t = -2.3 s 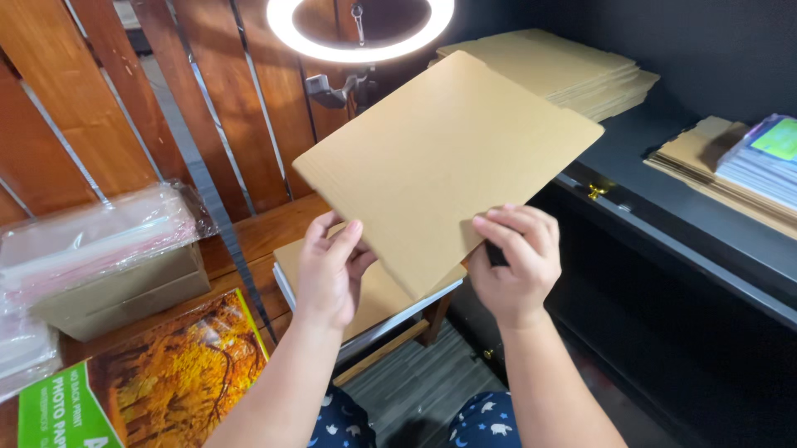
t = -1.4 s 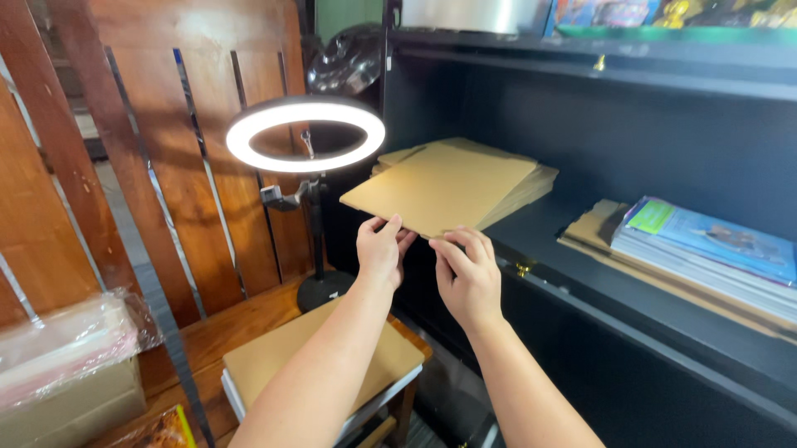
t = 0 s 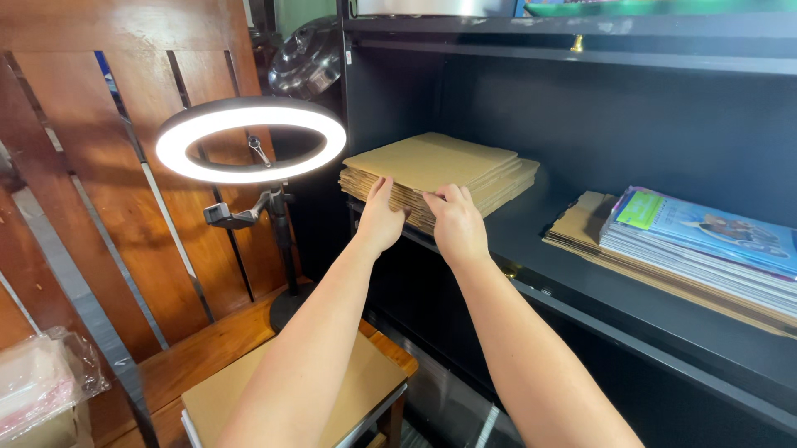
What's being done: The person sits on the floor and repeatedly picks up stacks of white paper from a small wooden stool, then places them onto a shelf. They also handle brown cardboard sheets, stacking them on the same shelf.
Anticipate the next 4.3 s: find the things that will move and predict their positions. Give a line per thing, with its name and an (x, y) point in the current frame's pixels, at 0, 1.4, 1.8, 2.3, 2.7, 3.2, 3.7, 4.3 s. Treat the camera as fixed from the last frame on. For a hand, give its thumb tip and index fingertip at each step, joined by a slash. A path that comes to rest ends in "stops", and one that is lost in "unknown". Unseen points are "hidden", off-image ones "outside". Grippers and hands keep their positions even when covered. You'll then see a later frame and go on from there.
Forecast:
brown cardboard sheet: (431, 161) (419, 188) stops
brown cardboard sheet: (342, 386) (342, 386) (342, 386) (342, 386) (342, 386) (286, 404) (285, 405) (276, 399)
left hand: (410, 209)/(389, 178) (250, 439)/(234, 413) outside outside outside outside (228, 443)/(220, 435) (231, 438)/(236, 429)
right hand: (440, 208)/(425, 198) (343, 391)/(341, 389) (322, 431)/(319, 422) (322, 429)/(319, 418) (321, 431)/(318, 419) (322, 430)/(319, 418) (323, 433)/(317, 426) outside

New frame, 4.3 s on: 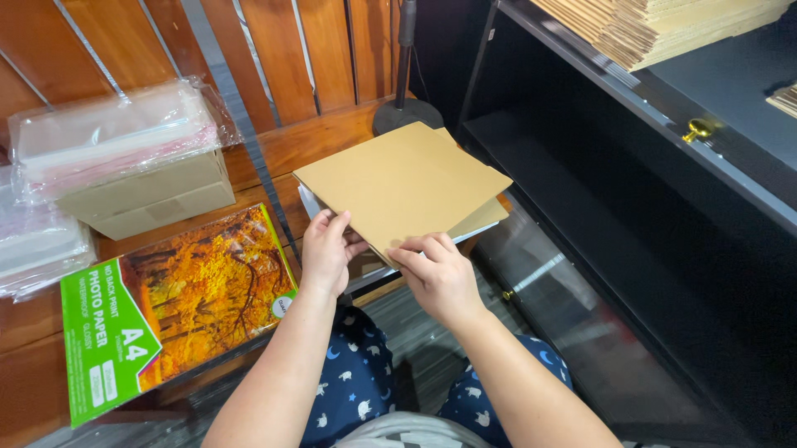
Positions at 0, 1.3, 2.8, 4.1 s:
brown cardboard sheet: (405, 185) (594, 34) outside outside
left hand: (350, 211)/(352, 206) (458, 102)/(463, 99) outside (597, 8)/outside
right hand: (398, 261)/(393, 256) (530, 174)/(518, 162) (655, 1)/outside outside

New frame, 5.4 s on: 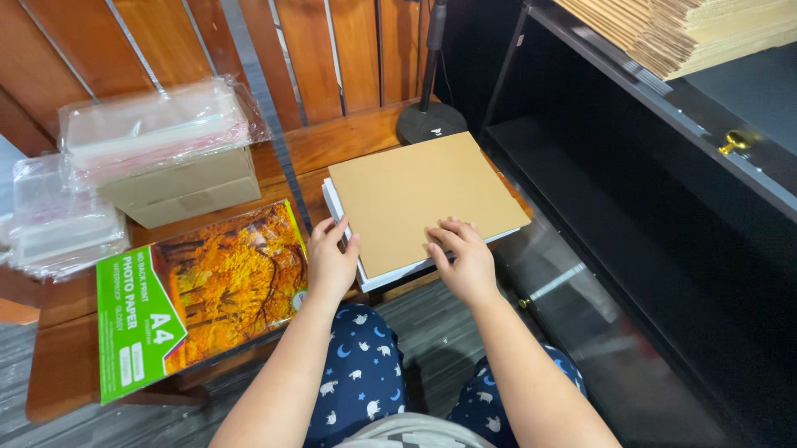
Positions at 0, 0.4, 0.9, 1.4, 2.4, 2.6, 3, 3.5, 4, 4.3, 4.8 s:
brown cardboard sheet: (427, 202) (427, 202) (424, 199) (420, 201) (467, 157) (516, 120) (642, 18) outside outside outside outside
left hand: (357, 237)/(346, 218) (356, 235)/(345, 217) (353, 223)/(345, 214) (361, 222)/(349, 221) (366, 210)/(356, 189) (407, 182)/(396, 161) (530, 74)/(507, 67) outside/(580, 1) outside outside outside
right hand: (429, 245)/(430, 233) (414, 267)/(428, 230) (419, 267)/(427, 232) (444, 262)/(427, 240) (497, 232)/(474, 223) (558, 201)/(529, 186) (673, 104)/(661, 79) (666, 76)/(650, 66) (716, 20)/(699, 9) outside outside

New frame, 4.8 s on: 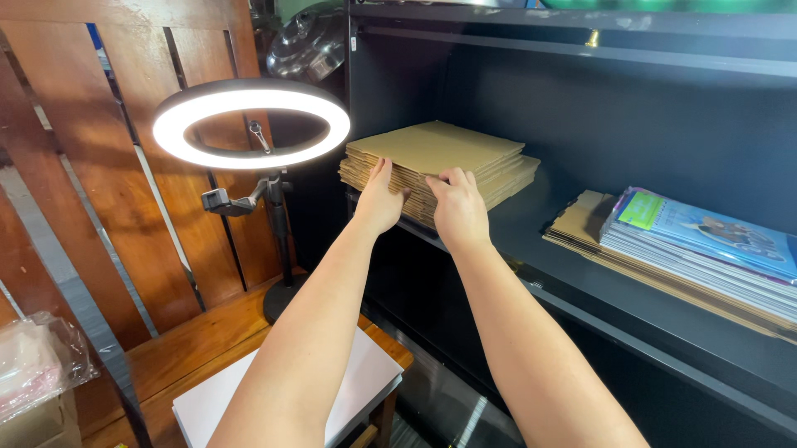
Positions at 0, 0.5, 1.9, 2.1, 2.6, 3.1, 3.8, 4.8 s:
left hand: (410, 189)/(387, 158) (412, 190)/(388, 161) (279, 422)/(270, 399) (277, 421)/(268, 399) (254, 413)/(225, 405) (248, 405)/(220, 400) (264, 397)/(230, 393) (254, 400)/(223, 382)
right hand: (444, 191)/(430, 182) (445, 194)/(430, 183) outside/(327, 404) (321, 446)/(326, 402) (318, 447)/(325, 403) (331, 433)/(331, 398) (335, 436)/(335, 400) outside/(330, 406)

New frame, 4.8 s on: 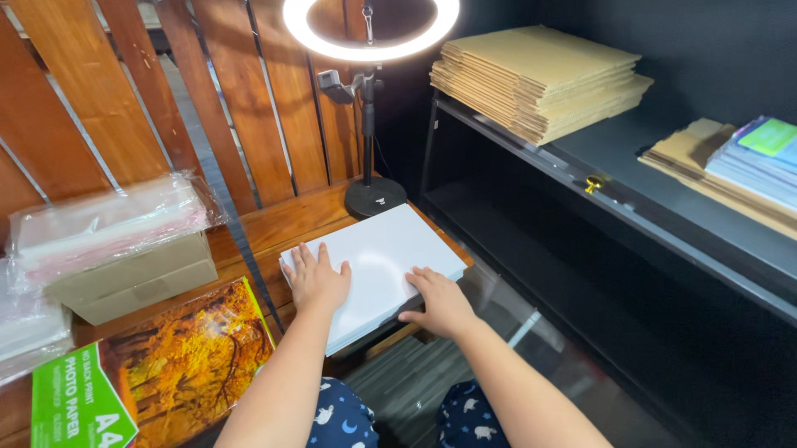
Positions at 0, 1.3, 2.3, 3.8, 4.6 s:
left hand: (346, 263)/(321, 246) (344, 265)/(320, 249) (345, 264)/(320, 248) (309, 272)/(276, 263) (314, 279)/(301, 277)

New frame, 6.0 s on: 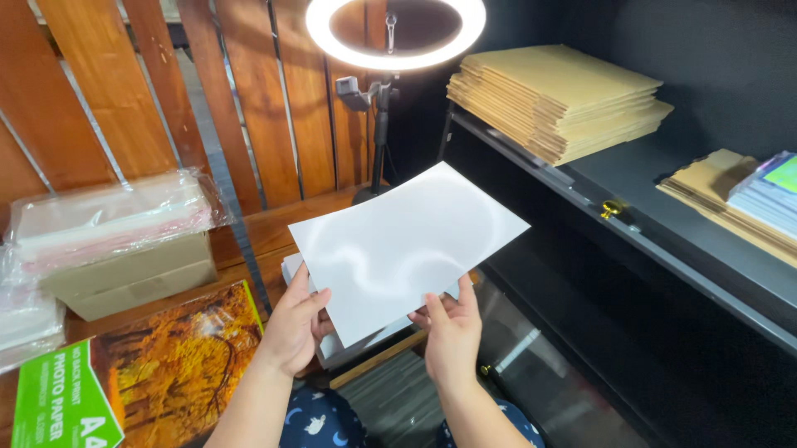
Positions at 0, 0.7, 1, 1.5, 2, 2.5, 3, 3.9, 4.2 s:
white paper sheet: (405, 249) (540, 119) (552, 106) (566, 89) (569, 73) (575, 66) (572, 66) (585, 68) (585, 68)
left hand: (330, 289)/(326, 253) (464, 162)/(442, 123) (490, 133)/(466, 102) (514, 112)/(481, 91) (517, 103)/(487, 81) (514, 126)/(507, 81) (516, 125)/(510, 82) (509, 148)/(499, 101) (391, 248)/(387, 226)
right hand: (431, 294)/(460, 266) (585, 166)/(615, 146) (601, 137)/(624, 133) (542, 146)/(536, 136) (546, 128)/(537, 113) (551, 106)/(544, 97) (548, 102)/(545, 100) (531, 126)/(526, 115) (456, 227)/(453, 218)

